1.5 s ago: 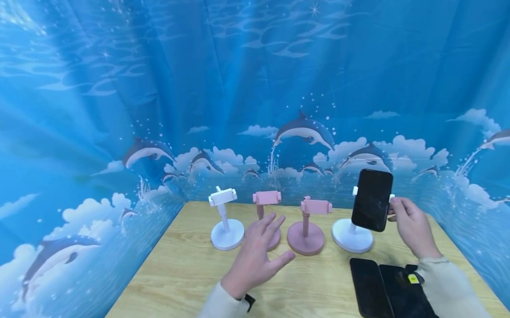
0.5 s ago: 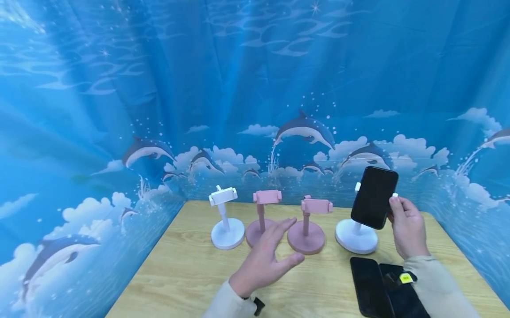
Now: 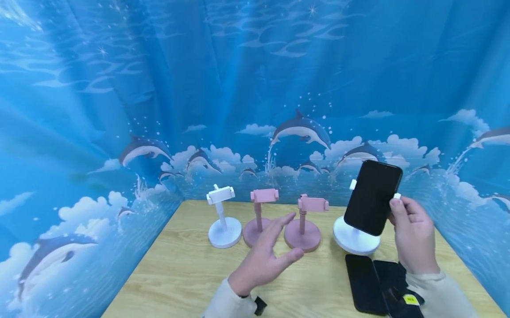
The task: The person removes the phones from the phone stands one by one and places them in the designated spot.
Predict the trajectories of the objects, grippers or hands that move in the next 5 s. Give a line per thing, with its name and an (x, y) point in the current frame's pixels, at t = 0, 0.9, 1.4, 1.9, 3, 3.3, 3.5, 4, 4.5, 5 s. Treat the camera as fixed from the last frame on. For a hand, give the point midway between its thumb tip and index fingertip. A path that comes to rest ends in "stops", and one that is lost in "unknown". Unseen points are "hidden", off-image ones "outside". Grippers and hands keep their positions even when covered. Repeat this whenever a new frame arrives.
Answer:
black smartphone: (373, 198) (307, 236) (291, 248) stops
white phone stand: (358, 227) (301, 260) (283, 269) (279, 268) stops
left hand: (299, 230) (278, 230) (269, 229) (268, 232) (270, 240) (271, 238) (271, 237) (270, 232) (266, 229) (267, 229)
right hand: (389, 201) (323, 231) (306, 242) (306, 240) (309, 234) (308, 233) (308, 235) (310, 221) (288, 209) (276, 204)

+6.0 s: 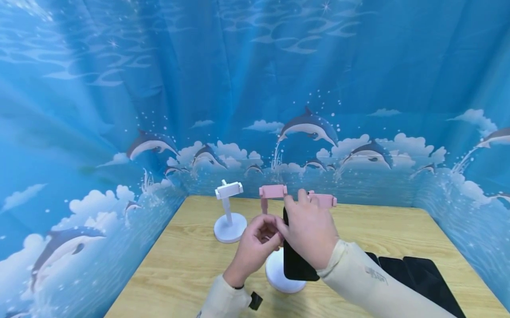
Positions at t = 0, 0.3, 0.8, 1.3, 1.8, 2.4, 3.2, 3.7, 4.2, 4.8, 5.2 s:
right hand: (281, 210) (283, 215) (281, 217) (282, 216) (283, 217) (279, 218) (282, 219) (283, 220) (283, 217) (282, 219) (279, 219)

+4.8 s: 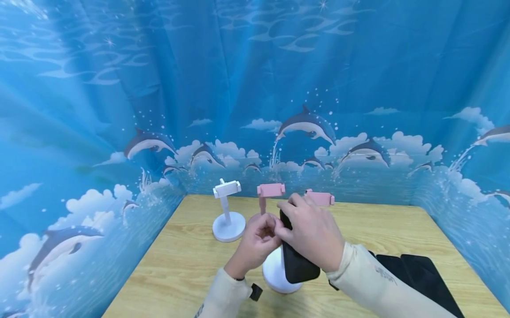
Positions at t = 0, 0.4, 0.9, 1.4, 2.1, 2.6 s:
black smartphone: (300, 243) (299, 244) (298, 237) (303, 238) (376, 240) (436, 245)
right hand: (279, 217) (277, 218) (275, 214) (285, 215) (359, 212) (413, 218)

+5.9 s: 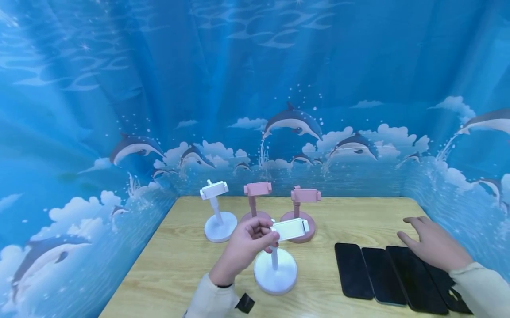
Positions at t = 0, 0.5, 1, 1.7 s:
white phone stand: (276, 254) (337, 242) (367, 210) hidden
left hand: (277, 230) (328, 207) (364, 186) unknown
right hand: (399, 228) (401, 220) (413, 225) unknown

